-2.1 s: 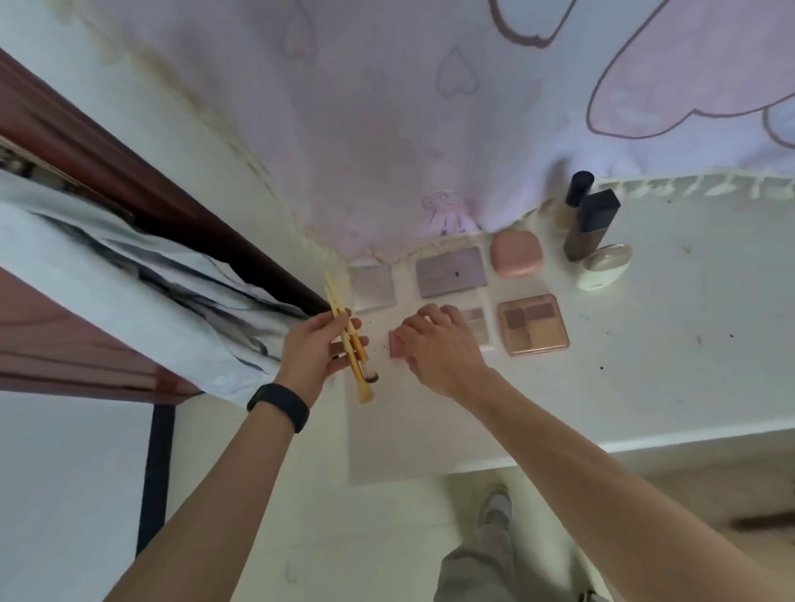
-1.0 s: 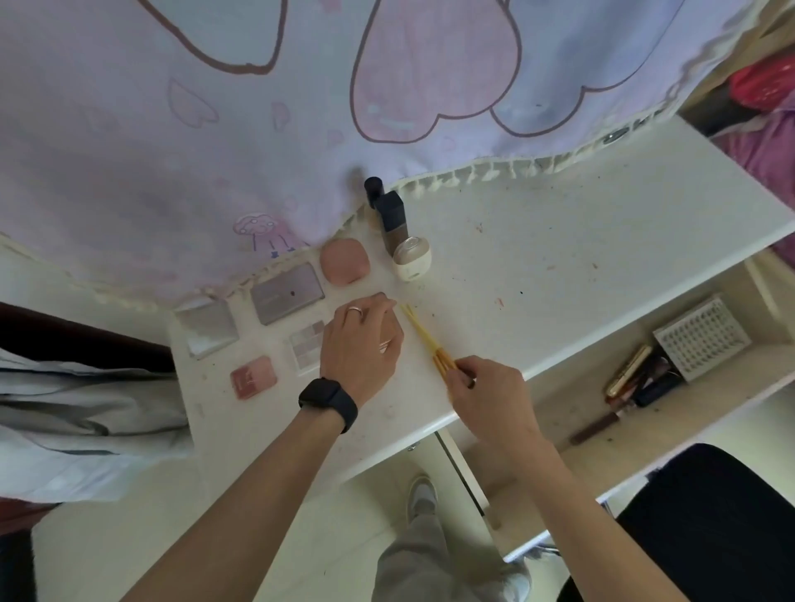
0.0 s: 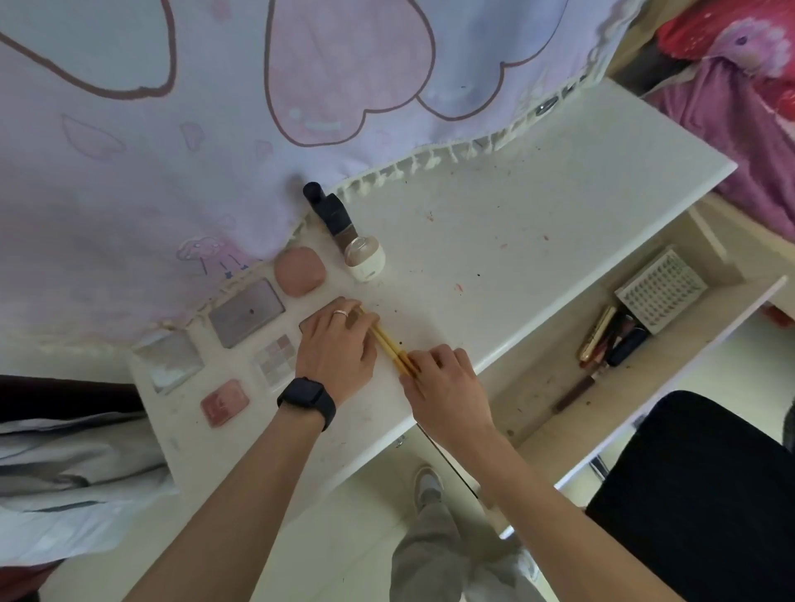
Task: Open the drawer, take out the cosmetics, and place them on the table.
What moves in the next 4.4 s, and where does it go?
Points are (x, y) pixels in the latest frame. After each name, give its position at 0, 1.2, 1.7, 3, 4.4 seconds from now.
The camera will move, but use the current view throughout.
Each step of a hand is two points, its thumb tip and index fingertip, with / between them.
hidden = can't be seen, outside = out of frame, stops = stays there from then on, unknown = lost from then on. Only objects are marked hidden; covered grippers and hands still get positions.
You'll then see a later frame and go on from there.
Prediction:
clear false eyelash tray: (661, 289) (698, 285) (713, 280) (576, 140) (569, 142)
left hand: (365, 341)/(373, 321) (650, 304)/(623, 281) (657, 285)/(649, 287) (540, 215)/(515, 177) (585, 332)/(578, 321)
right hand: (407, 372)/(412, 360) (689, 347)/(739, 329) (717, 336)/(754, 330) (583, 146)/(596, 176) (634, 339)/(624, 337)

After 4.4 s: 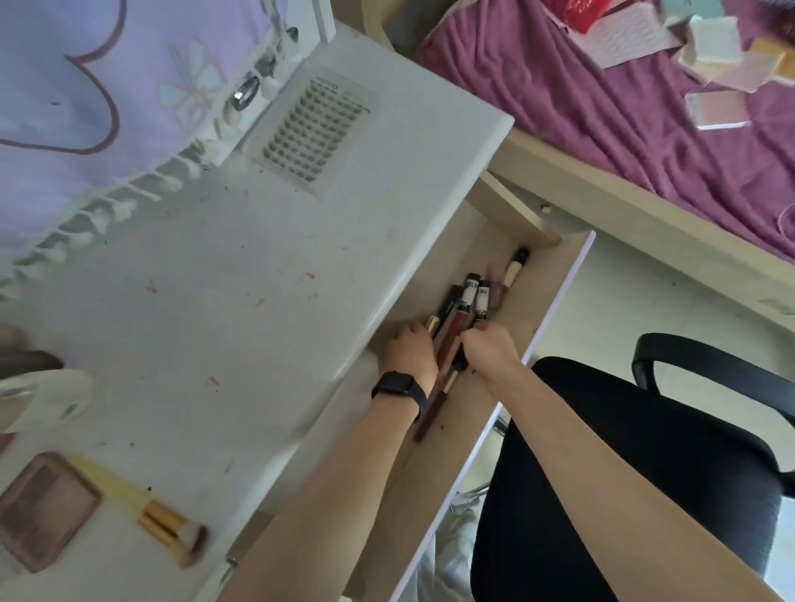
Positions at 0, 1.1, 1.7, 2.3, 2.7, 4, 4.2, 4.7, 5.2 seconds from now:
gold mascara tube: (431, 326) (392, 406) (380, 460) (266, 433) (162, 433) (171, 374) (160, 315) (88, 304) (91, 306)
long black makeup pencil: hidden (400, 397) (388, 439) (283, 405) (175, 349) (82, 342) stops
red and peach makeup pens: (450, 335) (438, 365) (447, 389) (326, 398) (194, 332) (78, 322) stops
left hand: (423, 345)/(415, 332) (404, 412)/(397, 422) (395, 454)/(389, 464) (284, 430)/(281, 418) (163, 417)/(172, 402) (131, 366)/(154, 374) (132, 409)/(116, 374) (126, 401)/(125, 367) (144, 420)/(140, 378)
right hand: (468, 344)/(460, 343) (432, 342)/(449, 354) (444, 358)/(452, 370) (263, 375)/(274, 373) (129, 334)/(143, 337) (194, 397)/(192, 390) (168, 340)/(181, 324) (113, 336)/(109, 314) (194, 340)/(177, 314)

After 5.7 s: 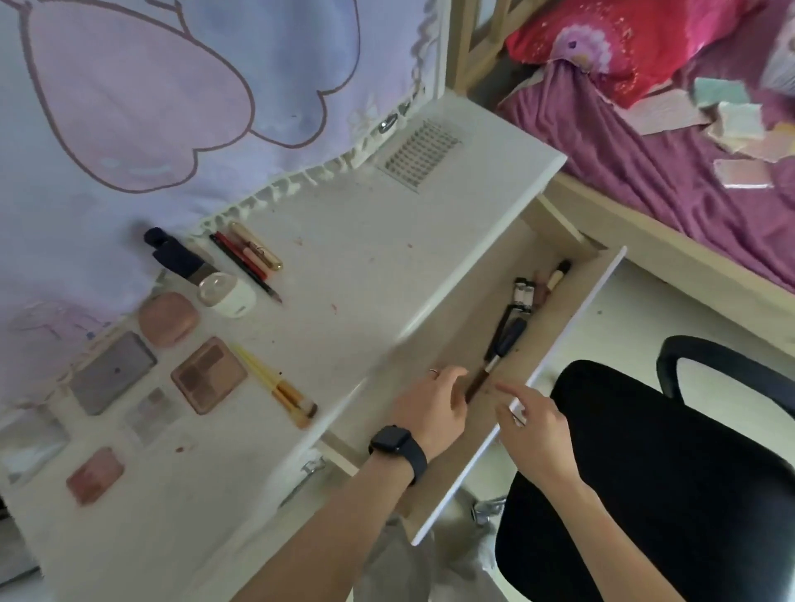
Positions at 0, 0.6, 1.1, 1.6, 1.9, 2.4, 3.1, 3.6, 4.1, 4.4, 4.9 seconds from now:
navy blue cosmetic tube: (511, 336) (511, 336) (521, 330) (512, 342) (520, 336) (484, 316) (285, 237) (266, 238) stops
slim black eyeliner pen: (499, 331) (499, 331) (509, 322) (508, 363) (521, 359) (488, 342) (299, 241) (282, 241) stops
brown lip pen with silver cap: (479, 379) (491, 373) (495, 358) (498, 342) (488, 356) (454, 324) (315, 344) (310, 340) (336, 301) (341, 244) (289, 238)
left hand: (461, 392)/(466, 368) (488, 376)/(485, 376) (517, 333)/(495, 331) (516, 358)/(503, 359) (533, 355)/(519, 364) (494, 336)/(479, 346) (317, 325)/(316, 313) (309, 322)/(307, 315) (332, 282)/(327, 290) (341, 319)/(331, 283) (340, 329)/(329, 285)
right hand: (501, 408)/(495, 388) (534, 389)/(545, 364) (533, 390)/(541, 369) (532, 389)/(539, 367) (563, 360)/(562, 356) (489, 315)/(478, 329) (280, 226)/(299, 235) (259, 227)/(265, 217) (349, 322)/(342, 309) (356, 259)/(354, 252) (303, 246)/(297, 244)

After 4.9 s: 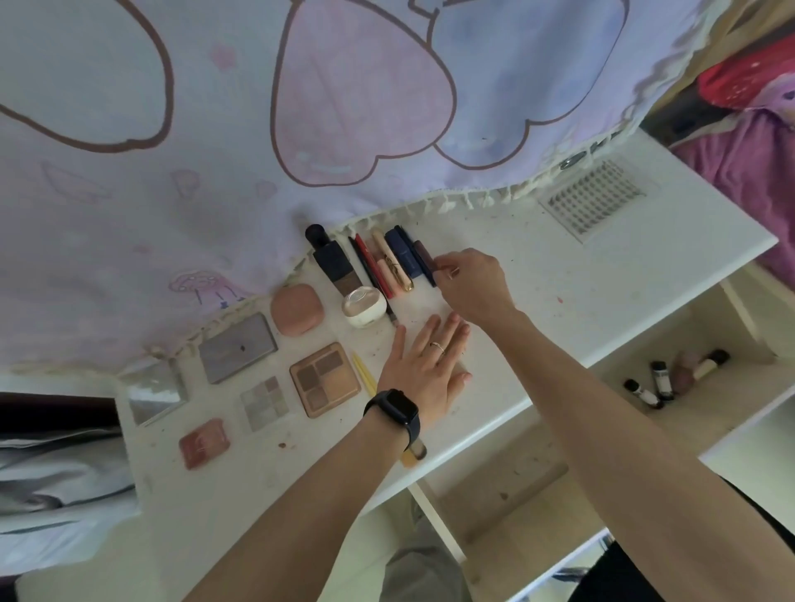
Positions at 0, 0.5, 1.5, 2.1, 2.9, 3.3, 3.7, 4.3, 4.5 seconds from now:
small white tube with black ends: (643, 393) hidden hidden (719, 390) (657, 294) (644, 285) (644, 348) (474, 322) (434, 333)
small white tube with black ends: (662, 380) (662, 380) (654, 404) (723, 388) (662, 295) (654, 287) (672, 358) (518, 303) (481, 268)
pink lip gloss: (681, 375) (681, 375) (681, 375) (681, 375) (704, 374) (721, 374) (710, 369) (540, 287) (492, 247)
left hand: (464, 371)/(462, 320) (495, 372)/(499, 329) (634, 404)/(620, 408) (718, 394)/(691, 385) (646, 301)/(643, 289) (650, 296)/(631, 298) (667, 363)/(662, 367) (495, 313)/(497, 327) (451, 326)/(458, 344)
right hand: (442, 270)/(433, 265) (595, 372)/(586, 357) (688, 457)/(739, 440) (689, 458)/(731, 439) (675, 383)/(689, 360) (725, 363)/(714, 369) (712, 360)/(709, 333) (523, 289)/(530, 268) (481, 252)/(485, 232)

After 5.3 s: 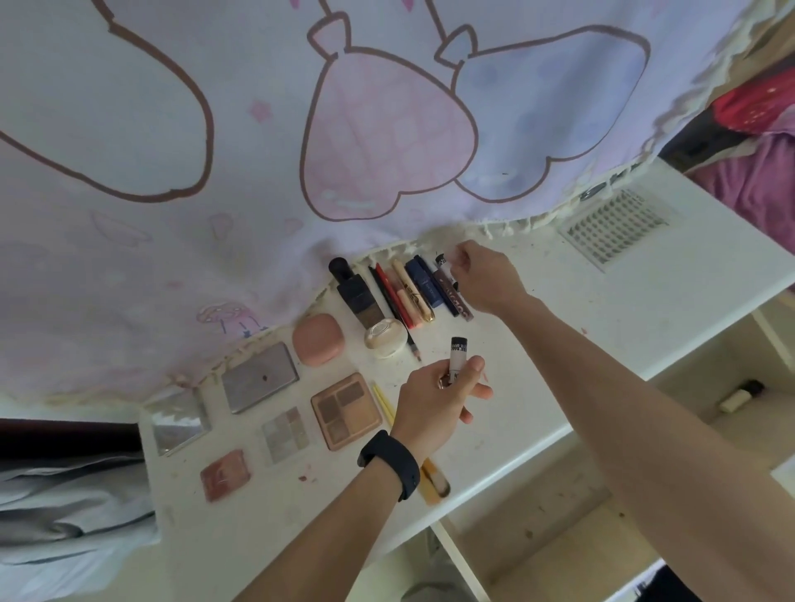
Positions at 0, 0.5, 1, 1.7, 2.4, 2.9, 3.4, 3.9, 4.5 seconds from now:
small white tube with black ends: (457, 357) (455, 359) (492, 353) (473, 262) stops
beige concealer with black cap: (740, 396) (740, 396) (740, 396) (740, 396) (740, 396) (753, 383) (769, 368) (577, 261) (498, 254)
left hand: (475, 350)/(483, 376) (467, 351)/(461, 366) (477, 333)/(502, 366) (512, 390)/(514, 342) (618, 366)/(627, 327) (618, 366)/(626, 323) (618, 366)/(626, 325) (616, 367)/(622, 325) (540, 378)/(560, 340)
right hand: (460, 262)/(457, 261) (481, 260)/(484, 245) (492, 338)/(479, 330) (472, 256)/(475, 248) (718, 411)/(723, 402) (716, 380)/(759, 389) (766, 359)/(764, 360) (577, 256)/(571, 249) (494, 252)/(495, 255)

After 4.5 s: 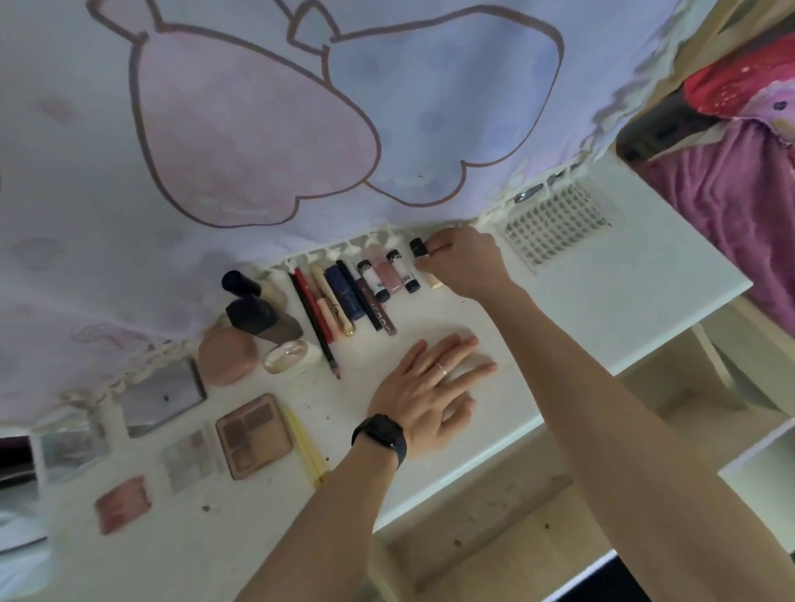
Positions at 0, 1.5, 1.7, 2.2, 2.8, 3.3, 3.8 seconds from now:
wooden drawer with lilac front: (584, 496) (543, 491) (536, 490) (547, 492) (528, 453) (522, 445) (540, 444)
left hand: (463, 400)/(486, 359) (472, 403)/(487, 363) (473, 404)/(488, 364) (476, 405)/(490, 365) (517, 467)/(487, 363) (495, 493)/(511, 392) (491, 476)/(509, 391)
right hand: (420, 260)/(424, 262) (653, 518)/(620, 512) (626, 527)/(605, 522) (627, 519)/(590, 501) (575, 458)/(542, 460) (522, 461)/(562, 433) (530, 502)/(525, 462)

